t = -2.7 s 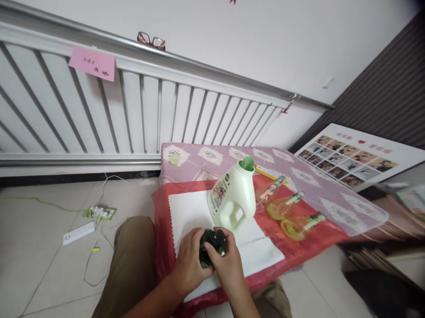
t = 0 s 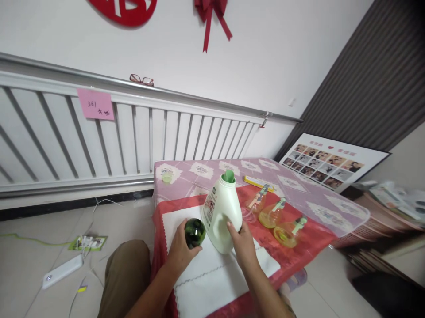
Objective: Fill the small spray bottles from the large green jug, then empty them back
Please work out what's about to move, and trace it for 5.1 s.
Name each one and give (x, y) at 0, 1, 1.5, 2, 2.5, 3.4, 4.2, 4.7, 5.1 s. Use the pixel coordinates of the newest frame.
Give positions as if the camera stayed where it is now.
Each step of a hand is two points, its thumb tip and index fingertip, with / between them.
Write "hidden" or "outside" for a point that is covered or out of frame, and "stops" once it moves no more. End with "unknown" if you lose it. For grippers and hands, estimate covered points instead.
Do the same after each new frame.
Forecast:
large pale green jug: (222, 214) (248, 236) (273, 257) (272, 252) (272, 251) (272, 248) (270, 245) stops

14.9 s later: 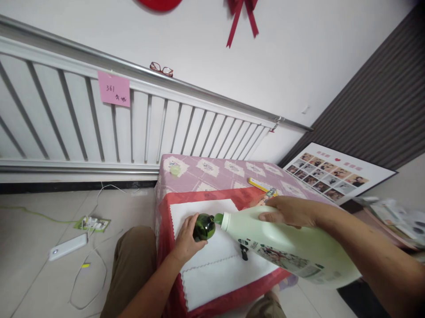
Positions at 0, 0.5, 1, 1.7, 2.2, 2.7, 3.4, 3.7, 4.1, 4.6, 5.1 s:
large pale green jug: (286, 243) (286, 243) (286, 243) (286, 243) (286, 243) (286, 242) (286, 243) (286, 243) (286, 243) (283, 250) (249, 213)
right hand: (259, 218)/(267, 219) (259, 217)/(267, 219) (258, 217)/(267, 219) (258, 216)/(266, 219) (257, 217)/(265, 220) (257, 216)/(266, 219) (258, 215)/(267, 220) (258, 216)/(265, 219) (257, 216)/(266, 219) (262, 226)/(265, 231) (256, 199)/(261, 208)

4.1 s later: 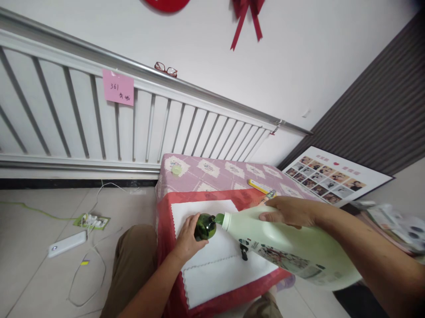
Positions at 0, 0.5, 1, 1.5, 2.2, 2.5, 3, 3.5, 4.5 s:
large pale green jug: (287, 244) (284, 251) (250, 213) (230, 196) stops
dark green bottle: (205, 227) (204, 227) (204, 228) (203, 228) (201, 231) (199, 233) (200, 233) (213, 242) (214, 241)
black pump cap with tube: (244, 252) (244, 252) (244, 252) (244, 252) (249, 251) (251, 254) (267, 240) (286, 215) (230, 224)
left hand: (205, 241)/(199, 213) (204, 239)/(198, 213) (204, 241)/(197, 215) (203, 241)/(195, 215) (202, 241)/(194, 215) (200, 241)/(193, 217) (203, 238)/(193, 217) (211, 254)/(206, 226) (214, 256)/(209, 225)
right hand: (259, 217)/(267, 220) (264, 227)/(266, 232) (258, 200)/(262, 209) (235, 201)/(235, 200) (251, 252)/(239, 245) (250, 252)/(239, 249) (259, 247)/(253, 230) (273, 219)/(267, 216) (223, 231)/(223, 225)

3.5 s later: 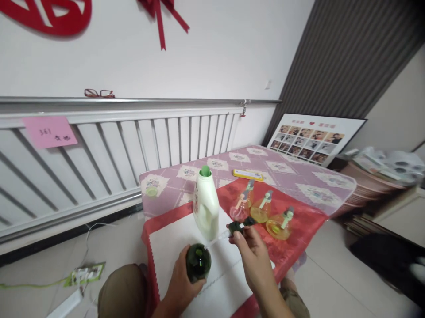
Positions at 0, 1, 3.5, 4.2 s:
black pump cap with tube: (238, 227) (197, 247) (202, 251) (201, 254)
right hand: (234, 229)/(233, 224) (198, 253)/(198, 244) (200, 264)/(200, 247) (196, 256)/(200, 244)

